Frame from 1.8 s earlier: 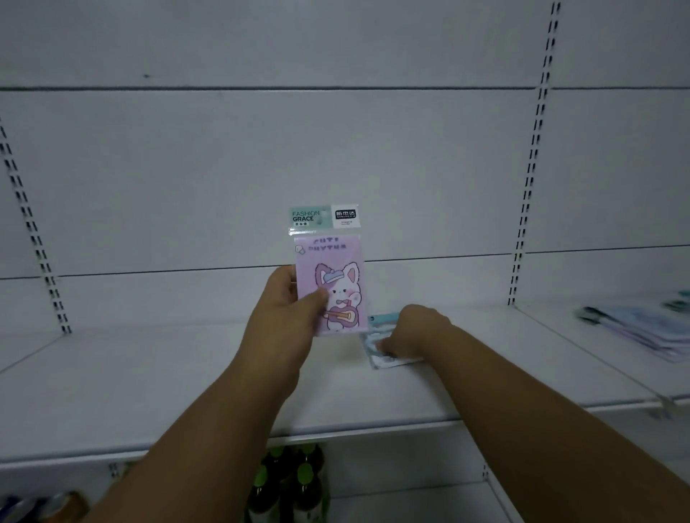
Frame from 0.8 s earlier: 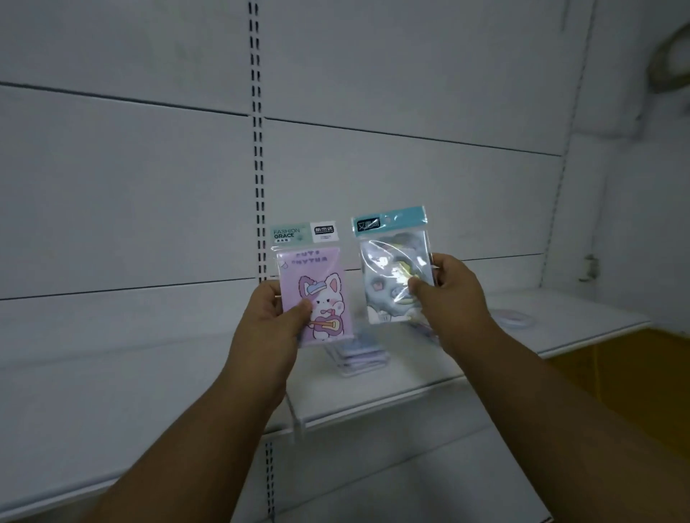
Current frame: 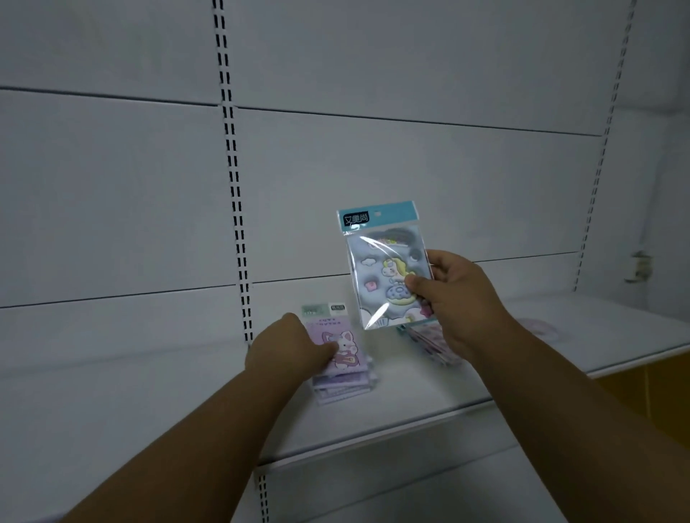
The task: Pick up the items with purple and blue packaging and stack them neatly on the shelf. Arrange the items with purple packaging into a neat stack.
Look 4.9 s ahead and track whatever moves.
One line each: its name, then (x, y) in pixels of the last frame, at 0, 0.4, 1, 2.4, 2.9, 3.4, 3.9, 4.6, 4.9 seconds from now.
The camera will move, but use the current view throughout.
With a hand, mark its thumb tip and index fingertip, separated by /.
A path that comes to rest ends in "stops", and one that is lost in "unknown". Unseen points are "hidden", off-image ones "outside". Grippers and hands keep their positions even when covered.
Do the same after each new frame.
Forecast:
purple bunny packet: (335, 342) (349, 342) (349, 342) (330, 342) (322, 337) (322, 338) (333, 337) (327, 347) (324, 346)
blue cartoon packet: (387, 265) (425, 274) (453, 326) (449, 330) stops
stack of purple packets: (343, 383) (343, 383) (343, 383) (334, 369) (323, 347) (324, 350) (334, 346) (330, 368) (329, 365)
left hand: (336, 342)/(307, 340) (377, 248)/(383, 264) (404, 312)/(401, 313) (317, 345)/(311, 350) (312, 322)/(317, 311) (315, 338)/(315, 314) (321, 352)/(318, 324) (310, 356)/(307, 369) (299, 354)/(291, 364)
right hand: (404, 276)/(404, 266) (444, 286)/(441, 271) (461, 325)/(478, 323) (338, 336)/(344, 336) (324, 316)/(322, 309) (334, 315)/(330, 317) (338, 351)/(337, 327) (331, 343)/(347, 363) (339, 337)/(360, 362)

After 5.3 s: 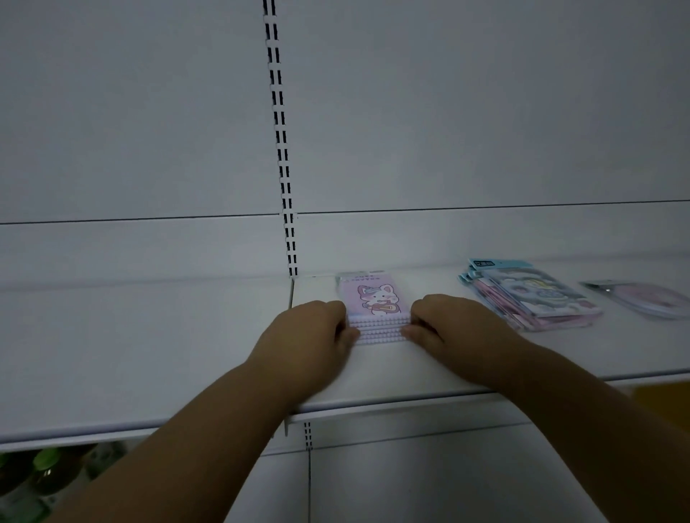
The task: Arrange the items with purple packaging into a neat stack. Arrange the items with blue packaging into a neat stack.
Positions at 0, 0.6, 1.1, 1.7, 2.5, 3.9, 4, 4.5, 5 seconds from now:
blue cartoon packet: (533, 288) (533, 288) (533, 288) (533, 288) (533, 288) (533, 288) (533, 288) (530, 286) (525, 261)
stack of blue packets: (530, 301) (530, 301) (530, 301) (530, 301) (530, 301) (530, 301) (530, 301) (543, 305) (539, 269)
left hand: (358, 322)/(340, 331) (351, 317)/(342, 330) (362, 332)/(338, 340) (355, 327)/(336, 335) (353, 321)/(337, 339) (334, 266)/(329, 287) (365, 255)/(360, 267) (519, 287)/(498, 291) (517, 284)/(502, 253)
right hand: (400, 322)/(416, 330) (403, 314)/(416, 328) (405, 327)/(422, 334) (402, 329)/(416, 333) (410, 310)/(421, 325) (415, 265)/(421, 288) (445, 249)/(451, 274) (539, 277)/(555, 286) (543, 243)/(532, 254)

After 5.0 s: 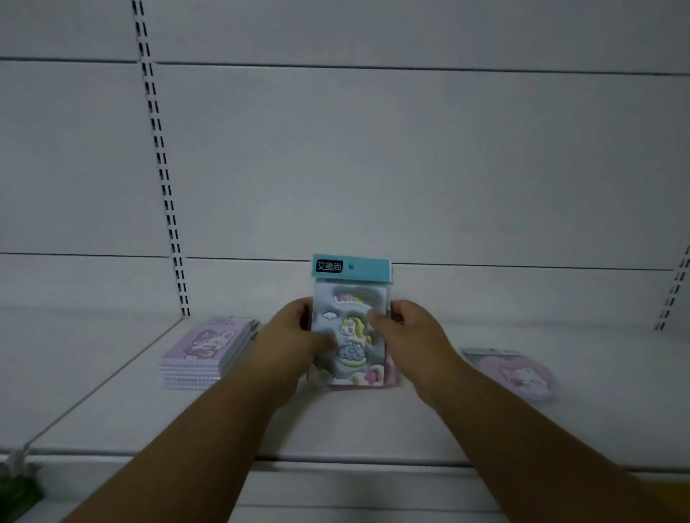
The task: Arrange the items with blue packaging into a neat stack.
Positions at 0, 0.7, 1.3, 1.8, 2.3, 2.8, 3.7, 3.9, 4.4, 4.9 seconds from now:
blue cartoon packet: (350, 321) (350, 335) (349, 332) (338, 344) stops
stack of blue packets: (355, 331) (329, 333) (329, 342) (328, 363) (319, 365) (318, 368) (328, 368) stops
left hand: (338, 345)/(336, 311) (340, 354)/(340, 318) (325, 365)/(323, 340) (319, 347)/(310, 362) (317, 366)/(296, 378) (311, 374)/(294, 374) (308, 378)/(295, 381) (307, 377)/(295, 380) (306, 369)/(287, 380) (300, 362)/(288, 377)
right hand: (366, 304)/(367, 315) (371, 332)/(368, 314) (367, 348)/(375, 336) (355, 339)/(380, 360) (359, 365)/(385, 389) (364, 378)/(392, 391) (366, 389)/(384, 394) (366, 391)/(385, 399) (373, 378)/(388, 388) (376, 373)/(391, 393)

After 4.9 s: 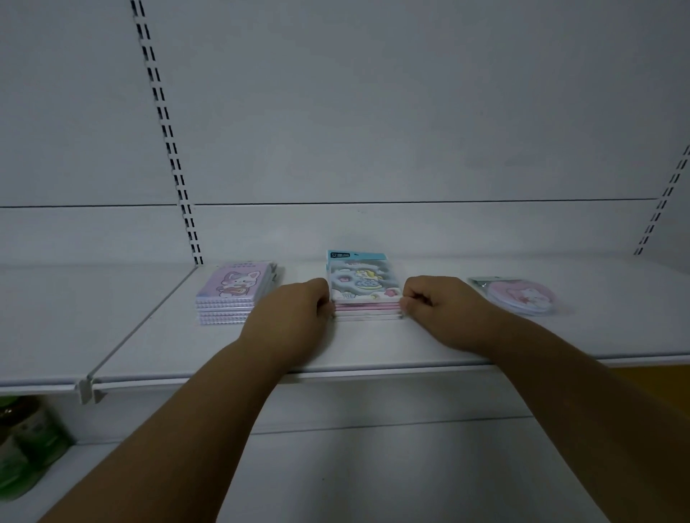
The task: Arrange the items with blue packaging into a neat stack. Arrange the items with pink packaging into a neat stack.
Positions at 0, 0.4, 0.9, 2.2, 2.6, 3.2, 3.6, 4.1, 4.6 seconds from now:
stack of blue packets: (364, 294) (366, 294) (379, 294) stops
pink heart-shaped packets: (517, 295) (517, 295) (517, 295) (520, 275) (519, 276) (518, 281) (508, 299) (518, 297) (518, 299)
left hand: (331, 292)/(320, 306) (339, 276)/(328, 279) (366, 279)/(361, 278) (497, 282)/(483, 275) (496, 280)/(487, 278) (493, 282)/(491, 293) (485, 284)/(464, 284) (510, 307)/(495, 296) (504, 304)/(492, 301)
right hand: (401, 298)/(418, 312) (401, 298)/(412, 310) (417, 287)/(423, 302) (531, 284)/(538, 259) (539, 280)/(528, 269) (542, 280)/(543, 279) (526, 289)/(538, 293) (547, 315)/(552, 314) (546, 317)/(548, 312)

